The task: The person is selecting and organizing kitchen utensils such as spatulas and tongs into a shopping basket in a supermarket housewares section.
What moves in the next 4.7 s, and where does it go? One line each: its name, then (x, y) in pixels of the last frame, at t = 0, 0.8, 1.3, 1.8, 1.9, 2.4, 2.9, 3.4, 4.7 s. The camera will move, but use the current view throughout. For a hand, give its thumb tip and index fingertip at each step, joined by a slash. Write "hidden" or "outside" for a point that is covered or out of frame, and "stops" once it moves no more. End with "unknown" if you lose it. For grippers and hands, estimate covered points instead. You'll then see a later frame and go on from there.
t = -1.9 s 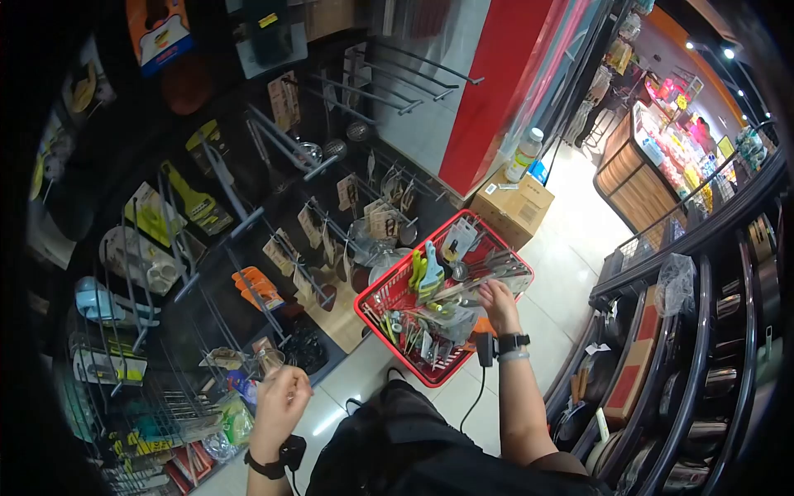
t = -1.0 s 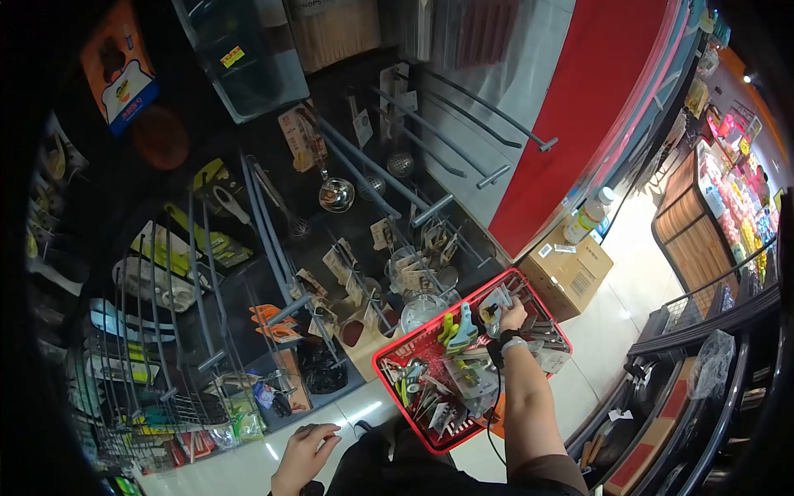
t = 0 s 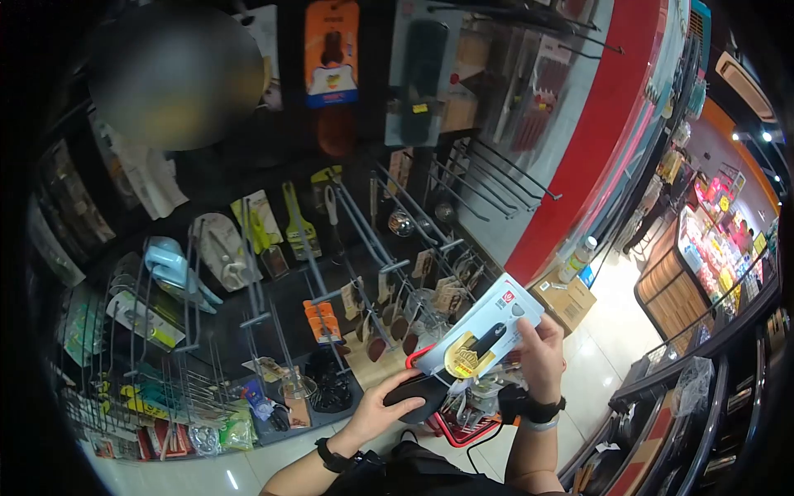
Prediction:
black rice paddle on white card: (462, 353) (174, 322) (76, 206) (145, 144) (150, 138) (144, 126) stops
black rice paddle on white card: hidden (324, 345) (338, 335) (360, 333) (364, 333) (343, 302) (230, 119) (237, 91) hidden
black rice paddle on white card: hidden hidden hidden hidden hidden (404, 304) (372, 320) (411, 316) (218, 127)
left hand: (423, 404)/(419, 374) (212, 393)/(211, 388) (108, 312)/(113, 306) (160, 225)/(171, 221) (167, 248)/(166, 241) (301, 395)/(285, 361) (213, 276)/(224, 275) (234, 174)/(244, 189) (226, 226)/(252, 251)
right hand: (520, 320)/(513, 315) (307, 377)/(281, 351) (335, 357)/(295, 342) (362, 356)/(318, 335) (365, 353)/(323, 330) (340, 330)/(320, 309) (357, 336)/(323, 300) (398, 332)/(360, 292) (342, 356)/(317, 335)

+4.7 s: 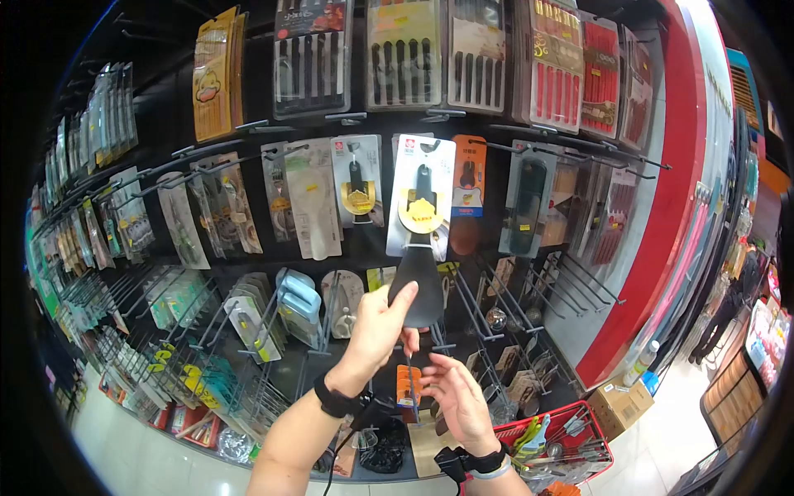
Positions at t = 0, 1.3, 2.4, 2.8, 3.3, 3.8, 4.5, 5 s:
black rice paddle on white card: (421, 223) hidden hidden (407, 192) stops
steel-handled peeler on white card: hidden (570, 452) (572, 435) (482, 418) (321, 443) (237, 388) (263, 339) (241, 335)
left hand: (411, 277)/(417, 297) (446, 468)/(447, 467) (464, 458)/(463, 456) (470, 427)/(463, 404) (286, 418)/(293, 418) (205, 362)/(211, 360) (226, 323)/(228, 322) (272, 395)/(276, 393)
right hand: (452, 374)/(436, 361) (582, 468)/(585, 465) (607, 432)/(602, 428) (524, 413)/(509, 410) (375, 438)/(363, 435) (362, 446)/(353, 445) (401, 451)/(393, 447) (545, 473)/(552, 467)

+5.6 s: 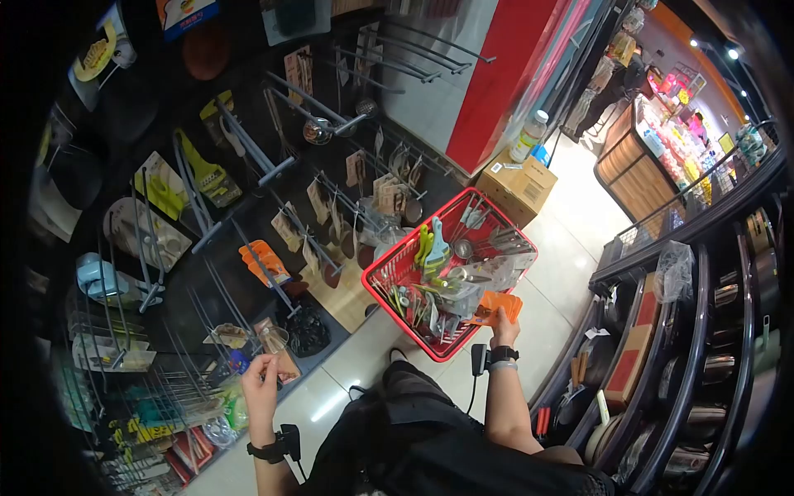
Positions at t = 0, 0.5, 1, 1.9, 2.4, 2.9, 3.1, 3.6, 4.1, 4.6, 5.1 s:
green-handled peeler on white card: hidden hidden (455, 279) (472, 278) (456, 269) (296, 362) (257, 393) (155, 461) (142, 440) (122, 378) (116, 362)
steel-handled peeler on white card: hidden hidden hidden hidden (433, 297) (300, 402) (279, 426) (260, 430) (257, 425) (230, 368) (214, 425)
left hand: (276, 360)/(280, 360) (286, 362)/(287, 363) (293, 374)/(293, 372) (308, 371)/(307, 367) (325, 327)/(317, 312) (259, 385)/(258, 372) (233, 427)/(228, 415) (198, 493)/(191, 492) (182, 472)/(177, 472) (159, 410)/(160, 402) (225, 449)/(209, 438)
right hand: (501, 306)/(503, 305) (493, 290)/(507, 283) (460, 288)/(484, 279) (493, 283)/(500, 275) (509, 295)/(514, 273) (365, 337)/(357, 312) (304, 341)/(298, 338) (259, 362)/(255, 362) (257, 358)/(254, 359) (258, 313)/(256, 322) (216, 346)/(216, 357)

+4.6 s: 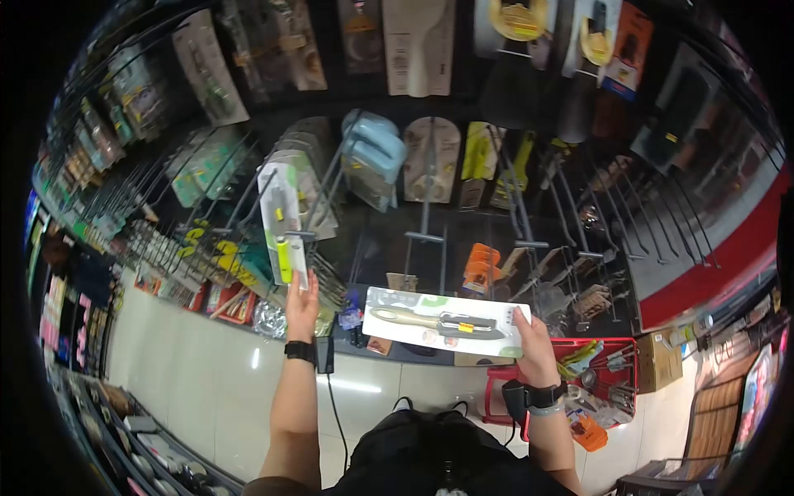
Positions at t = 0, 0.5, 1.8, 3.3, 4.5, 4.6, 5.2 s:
steel-handled peeler on white card: (447, 324) (386, 350) (247, 291) (288, 219) stops
wooden spatula on orange card: (587, 432) (587, 432) (587, 432) (582, 424) (629, 433) (642, 434) (588, 405)
left hand: (293, 277)/(298, 273) (338, 363)/(329, 342) (248, 344)/(246, 339) (362, 320)/(362, 318) (438, 350)/(438, 350) (447, 352)/(447, 351) (532, 405)/(548, 369)
right hand: (514, 311)/(500, 313) (467, 304)/(444, 308) (490, 335)/(470, 340) (606, 436)/(616, 442) (644, 444)/(654, 444) (660, 448)/(668, 446) (637, 398)/(643, 385)

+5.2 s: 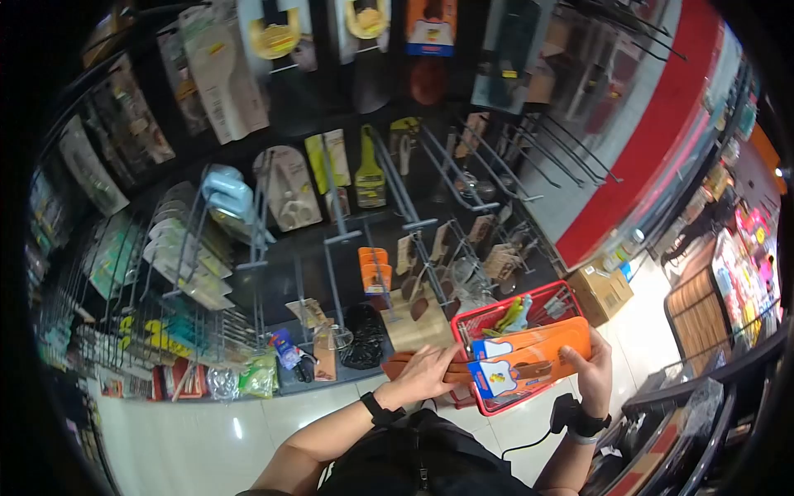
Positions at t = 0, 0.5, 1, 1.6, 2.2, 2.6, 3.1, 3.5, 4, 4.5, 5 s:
wooden spatula on orange card: (515, 368) (437, 335) (399, 357) (377, 372) (391, 335) (391, 317) (381, 284) stops
wooden spatula on orange card: hidden hidden hidden (437, 362) (502, 353) (491, 352) (459, 352) (429, 353) (404, 359) (393, 332) (388, 304)
wooden spatula on orange card: hidden hidden hidden hidden hidden hidden hidden hidden (469, 352) (487, 358) (466, 363)
left hand: (458, 385)/(460, 346) (427, 385)/(424, 367) (388, 356)/(371, 336) (365, 354)/(366, 345) (384, 326)/(382, 334) (381, 317)/(382, 321) (374, 292)/(375, 290) (401, 332)/(401, 332) (389, 340)/(391, 338) (383, 321)/(382, 325) (378, 298)/(379, 301)
right hand: (564, 346)/(567, 331) (418, 383)/(413, 350) (403, 394)/(408, 387) (421, 393)/(424, 379) (474, 372)/(474, 371) (465, 372)/(468, 365) (442, 375)/(446, 366) (423, 379)/(429, 372) (451, 369)/(458, 362) (462, 374)/(463, 371) (445, 376)/(447, 369)

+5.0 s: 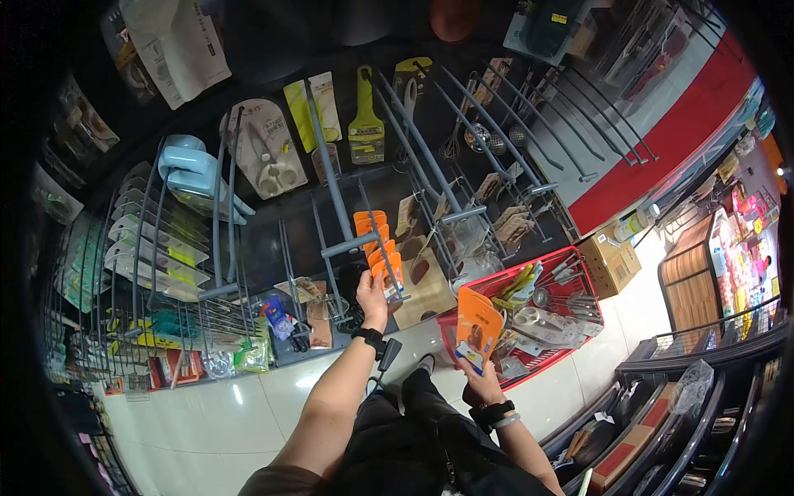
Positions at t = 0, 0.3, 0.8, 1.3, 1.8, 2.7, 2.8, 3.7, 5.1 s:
wooden spatula on orange card: (475, 337) (453, 334) (424, 349) (396, 316) (391, 295) (389, 279) stops
wooden spatula on orange card: hidden hidden hidden (493, 341) (504, 339) (413, 344) (403, 335) (410, 300) (408, 293)
left hand: (378, 270)/(380, 273) (395, 306)/(391, 301) (408, 337)/(405, 335) (388, 305)/(384, 309) (380, 287)/(376, 291) (396, 331)/(402, 328) (390, 321)/(393, 323) (379, 288)/(384, 291) (461, 350)/(459, 346)
right hand: (458, 361)/(459, 351) (443, 361)/(446, 354) (421, 384)/(429, 354) (481, 363)/(480, 351) (486, 356)/(483, 349) (432, 374)/(433, 359) (439, 375)/(439, 362) (464, 371)/(462, 363) (606, 309)/(605, 302)

